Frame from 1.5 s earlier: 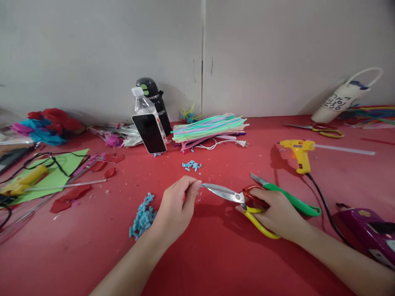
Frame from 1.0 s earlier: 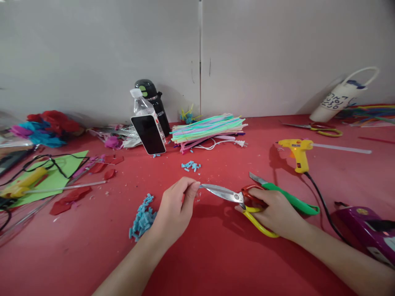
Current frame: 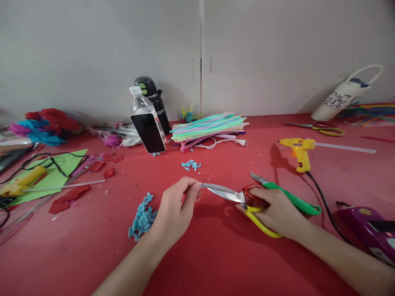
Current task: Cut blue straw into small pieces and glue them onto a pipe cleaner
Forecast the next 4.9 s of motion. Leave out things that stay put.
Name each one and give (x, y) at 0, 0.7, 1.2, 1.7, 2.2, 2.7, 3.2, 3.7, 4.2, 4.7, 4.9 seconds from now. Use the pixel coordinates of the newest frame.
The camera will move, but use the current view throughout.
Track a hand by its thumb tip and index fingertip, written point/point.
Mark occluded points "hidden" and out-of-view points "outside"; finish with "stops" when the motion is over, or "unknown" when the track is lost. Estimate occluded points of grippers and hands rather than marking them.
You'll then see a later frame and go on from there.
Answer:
left hand: (198, 186)/(199, 194) (197, 185)/(198, 193) (197, 185)/(197, 194) (198, 185)/(198, 193) (197, 184)/(193, 201) (198, 182)/(193, 203) (198, 183)/(195, 202) stops

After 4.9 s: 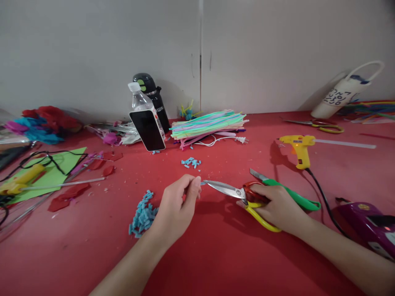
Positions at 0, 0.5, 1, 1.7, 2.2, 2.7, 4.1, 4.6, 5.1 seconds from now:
scissors with red and yellow handles: (243, 194) (244, 194) (243, 192) (235, 187) (278, 211) (289, 252) (250, 220) (263, 232) (262, 218)
short blue straw piece: (203, 183) (203, 183) (203, 183) (183, 182) hidden hidden hidden hidden hidden
large pile of blue straw pieces: (143, 215) (143, 215) (143, 215) (143, 215) (143, 215) (143, 215) (147, 217) (150, 225) (155, 214)
left hand: (199, 181)/(197, 196) (198, 181)/(197, 194) (199, 182)/(197, 194) (179, 187)/(179, 194) (111, 251)/(119, 246) (109, 278)/(114, 270) (152, 236)/(142, 202) (167, 261)/(151, 219) (166, 221)/(155, 192)
right hand: (242, 202)/(261, 203) (243, 203)/(261, 204) (243, 201)/(262, 203) (242, 195)/(248, 195) (281, 232)/(289, 228) (297, 278)/(299, 267) (259, 254)/(262, 222) (271, 254)/(274, 227) (268, 238)/(271, 213)

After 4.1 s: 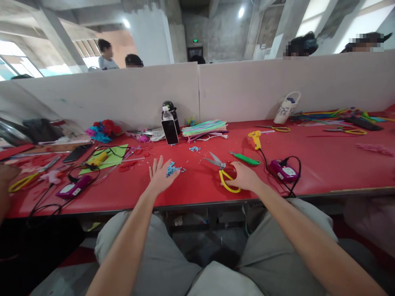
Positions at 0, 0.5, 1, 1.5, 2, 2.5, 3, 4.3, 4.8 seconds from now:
scissors with red and yellow handles: (223, 167) (229, 172) (230, 169) (228, 168) (229, 168) (229, 168) (216, 159) (204, 152) (204, 152)
large pile of blue straw pieces: (173, 169) (176, 170) (176, 171) (178, 170) (178, 169) (176, 177) stops
left hand: (178, 171)/(171, 161) (185, 180)/(178, 164) (183, 169)/(176, 158) (184, 167)/(178, 160) (182, 167)/(181, 162) (180, 174)/(184, 171) stops
right hand: (227, 180)/(229, 168) (232, 179)/(235, 170) (233, 176)/(235, 167) (231, 175)/(234, 167) (231, 175)/(234, 167) (231, 176)/(233, 167) (218, 163)/(220, 162) (207, 154)/(208, 151) (207, 154)/(208, 151)

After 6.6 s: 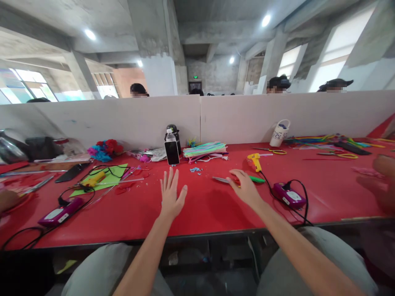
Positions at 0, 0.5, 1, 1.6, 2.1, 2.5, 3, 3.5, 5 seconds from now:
yellow pipe cleaner: hidden hidden hidden hidden hidden (198, 149) (184, 151) (170, 154) (186, 169)
left hand: (186, 184)/(180, 168) (186, 177)/(201, 169) (183, 161)/(197, 160) (185, 160)/(185, 157) (186, 150)/(188, 150) (185, 150)/(186, 153) (166, 153)/(167, 155) (142, 161)/(143, 165) (155, 180)/(155, 183)
right hand: (231, 180)/(229, 174) (197, 171)/(198, 161) (184, 178)/(185, 161) (191, 158)/(188, 155) (193, 156)/(191, 151) (196, 159)/(195, 150) (196, 160)/(197, 151) (196, 161)/(199, 152) unknown

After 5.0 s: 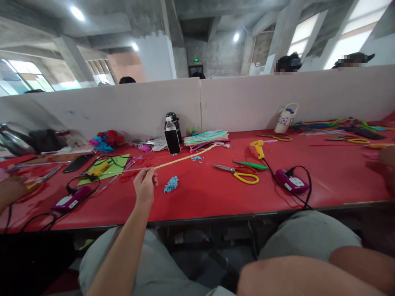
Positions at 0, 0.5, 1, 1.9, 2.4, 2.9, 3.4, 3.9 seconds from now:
yellow pipe cleaner: (186, 158) (197, 163) (205, 184) (196, 189) (194, 193) stops
left hand: (155, 169)/(156, 172) (166, 174)/(166, 177) (179, 178)/(180, 181) (188, 177)/(189, 181) (196, 181)/(199, 181) (198, 183)/(201, 183) (199, 184)/(202, 184) (202, 187)/(205, 189)

